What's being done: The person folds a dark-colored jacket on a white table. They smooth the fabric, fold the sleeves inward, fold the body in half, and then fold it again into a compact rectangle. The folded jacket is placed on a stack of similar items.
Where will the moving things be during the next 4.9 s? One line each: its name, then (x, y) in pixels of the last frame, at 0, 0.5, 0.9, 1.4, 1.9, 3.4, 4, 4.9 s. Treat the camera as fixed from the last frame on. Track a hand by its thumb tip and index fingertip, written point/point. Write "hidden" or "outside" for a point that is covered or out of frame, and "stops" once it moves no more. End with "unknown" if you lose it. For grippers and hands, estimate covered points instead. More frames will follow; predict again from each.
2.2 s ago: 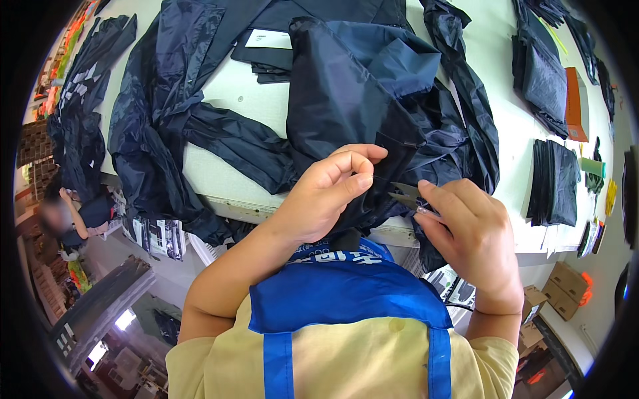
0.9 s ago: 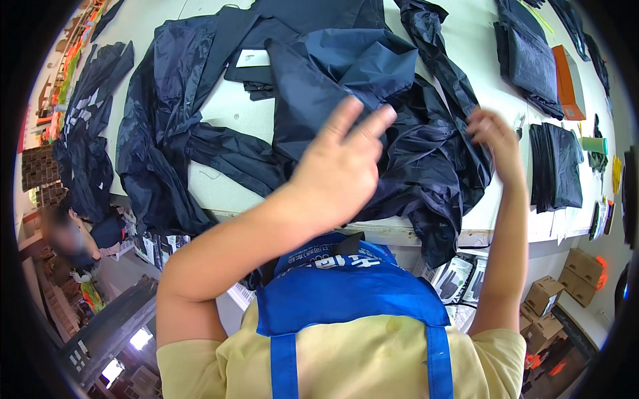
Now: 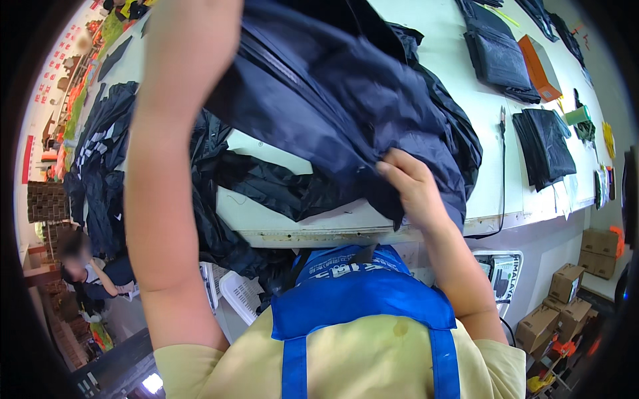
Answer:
dark navy rain jacket: (344, 110) (323, 124) (345, 168) (341, 166) (347, 167) (376, 183) (363, 119) hidden
right hand: (379, 167)/(381, 176) (527, 211)/(534, 220) (446, 214)/(455, 199) (439, 204)/(441, 199) (436, 207)/(441, 205) (384, 163)/(383, 155) (576, 91)/(570, 85) unknown

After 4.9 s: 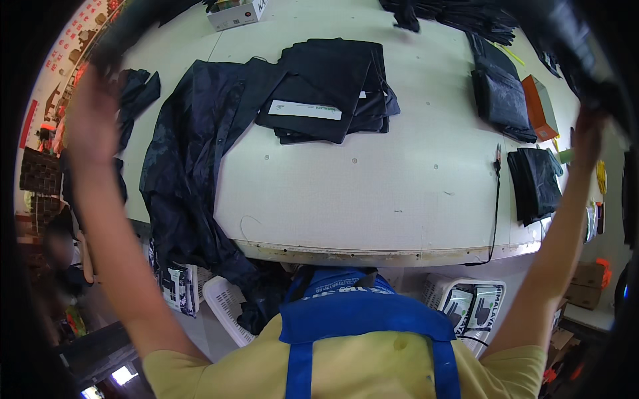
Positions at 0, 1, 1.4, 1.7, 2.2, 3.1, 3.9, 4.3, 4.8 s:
dark navy rain jacket: (574, 50) (344, 139) (344, 142) (338, 147) (327, 150) (322, 148) stops
left hand: (89, 72)/(101, 52) (388, 236)/(395, 222) (384, 227)/(375, 241) (389, 247)/(381, 243) (245, 216)/(248, 222) (216, 186)/(222, 180) (226, 215)/(231, 199) (227, 216)/(239, 200) (219, 202)/(215, 184)
right hand: (610, 111)/(606, 96) (463, 222)/(449, 215) (449, 181)/(447, 169) (449, 164)/(448, 161) (367, 233)/(377, 194) (369, 240)/(379, 198) (384, 201)/(389, 179) (359, 222)/(361, 197) (374, 229)/(370, 206)

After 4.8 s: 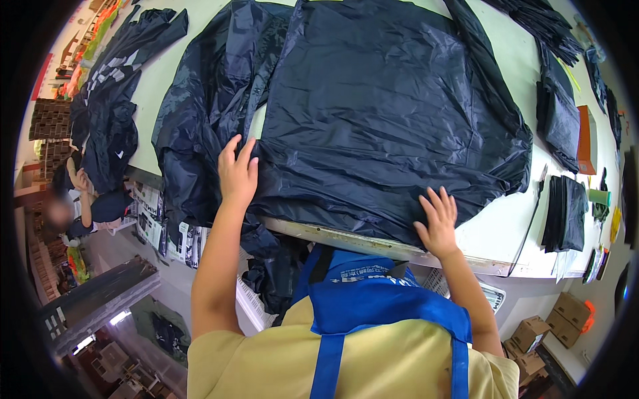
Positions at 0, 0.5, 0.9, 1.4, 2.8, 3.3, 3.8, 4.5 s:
dark navy rain jacket: (384, 125) (385, 126) (387, 146) (400, 147) (396, 145) (399, 152) (420, 148) (407, 160)
left hand: (254, 160)/(252, 140) (266, 209)/(288, 192) (265, 159)/(273, 156) (277, 178)/(281, 175) (298, 56)/(296, 45) (469, 139)/(476, 119) (437, 174)/(446, 154) (302, 92)/(297, 85)
right hand: (419, 224)/(423, 199) (451, 234)/(446, 226) (486, 180)/(491, 185) (502, 200)/(505, 198) (485, 174)/(497, 160) (524, 71)/(515, 71) (451, 150)/(463, 113) (503, 189)/(502, 173)

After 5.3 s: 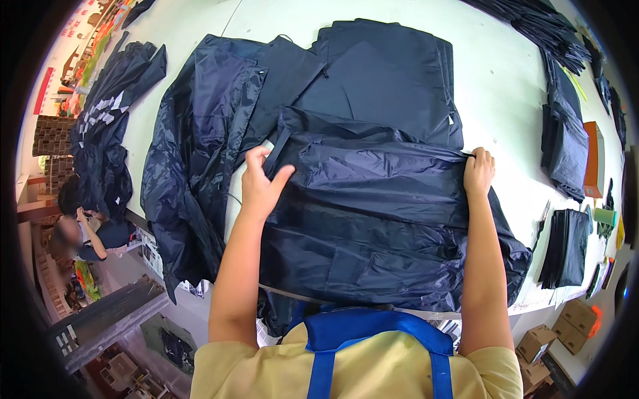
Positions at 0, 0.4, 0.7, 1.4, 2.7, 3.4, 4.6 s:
dark navy rain jacket: (374, 219) (372, 215) (378, 219) (376, 212) (381, 267) (405, 260) (390, 265)
left hand: (277, 159)/(265, 152) (250, 150)/(264, 151) (310, 206)/(319, 200) (285, 117)/(274, 106) (258, 277)/(263, 266) (305, 257)/(309, 233) (274, 237)/(251, 218)
right hand: (474, 158)/(474, 155) (477, 159)/(476, 157) (476, 158)/(476, 156) (475, 159)/(476, 157) (445, 305)/(445, 305) (520, 253)/(520, 241) (391, 277)/(416, 254)

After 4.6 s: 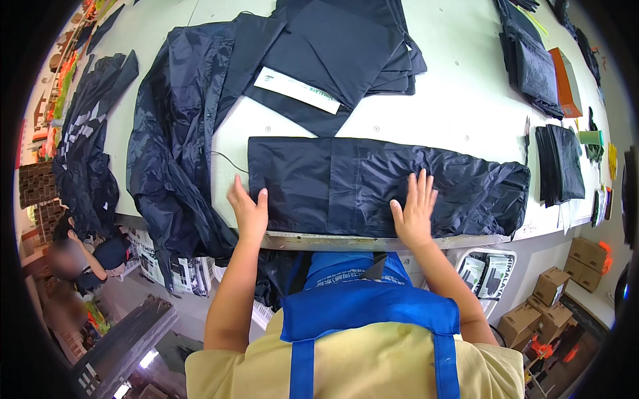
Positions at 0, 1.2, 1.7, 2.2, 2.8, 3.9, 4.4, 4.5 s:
dark navy rain jacket: (384, 188) (434, 189) (427, 189) (435, 187) (487, 200) (487, 149) (475, 164) (470, 161)
folded dark navy garment: (532, 72) (532, 72) (534, 74) (535, 99) (398, 182) (493, 168) hidden hidden
left hand: (262, 191)/(237, 176) (406, 230)/(422, 207) (402, 236)/(410, 216) (405, 233)/(408, 201) (370, 249)/(382, 227) (472, 160)/(470, 139) (419, 182)/(426, 152) (423, 193)/(439, 162)
right hand: (389, 203)/(408, 174) (463, 137)/(463, 129) (522, 77)/(514, 79) (555, 126)/(549, 120) (451, 170)/(450, 153) (484, 213)/(484, 182) (484, 208)/(501, 184) (460, 202)/(486, 177)

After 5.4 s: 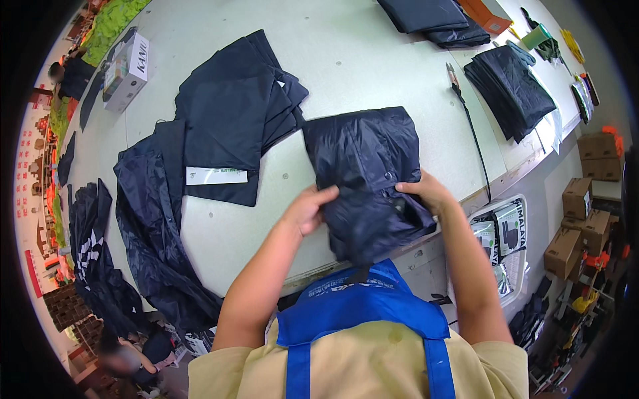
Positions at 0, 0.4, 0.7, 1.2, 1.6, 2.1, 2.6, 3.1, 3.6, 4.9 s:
dark navy rain jacket: (367, 182) (363, 197) (366, 198) (384, 181) (385, 184) (342, 278) (372, 272) (395, 251) (329, 265) (280, 241)
dark navy storage bag with white label: (226, 138) (226, 138) (226, 138) (273, 188) (297, 211) (289, 200) (294, 203) (345, 169) (311, 191) (315, 207)
left hand: (338, 188)/(344, 184) (369, 231)/(371, 222) (374, 241)/(374, 231) (349, 252)/(341, 225) (301, 260)/(295, 239) (283, 246)/(285, 221) (349, 279)/(354, 270) (319, 271)/(322, 228) (311, 260)/(305, 225) (267, 217)/(282, 194)
right hand: (396, 188)/(398, 165) (380, 209)/(386, 164) (379, 240)/(382, 185) (401, 213)/(407, 157) (400, 210)/(407, 155) (393, 287)/(349, 252) (348, 245)/(347, 200) (362, 205)/(365, 176) (324, 222)/(308, 202) (314, 198)/(309, 163)

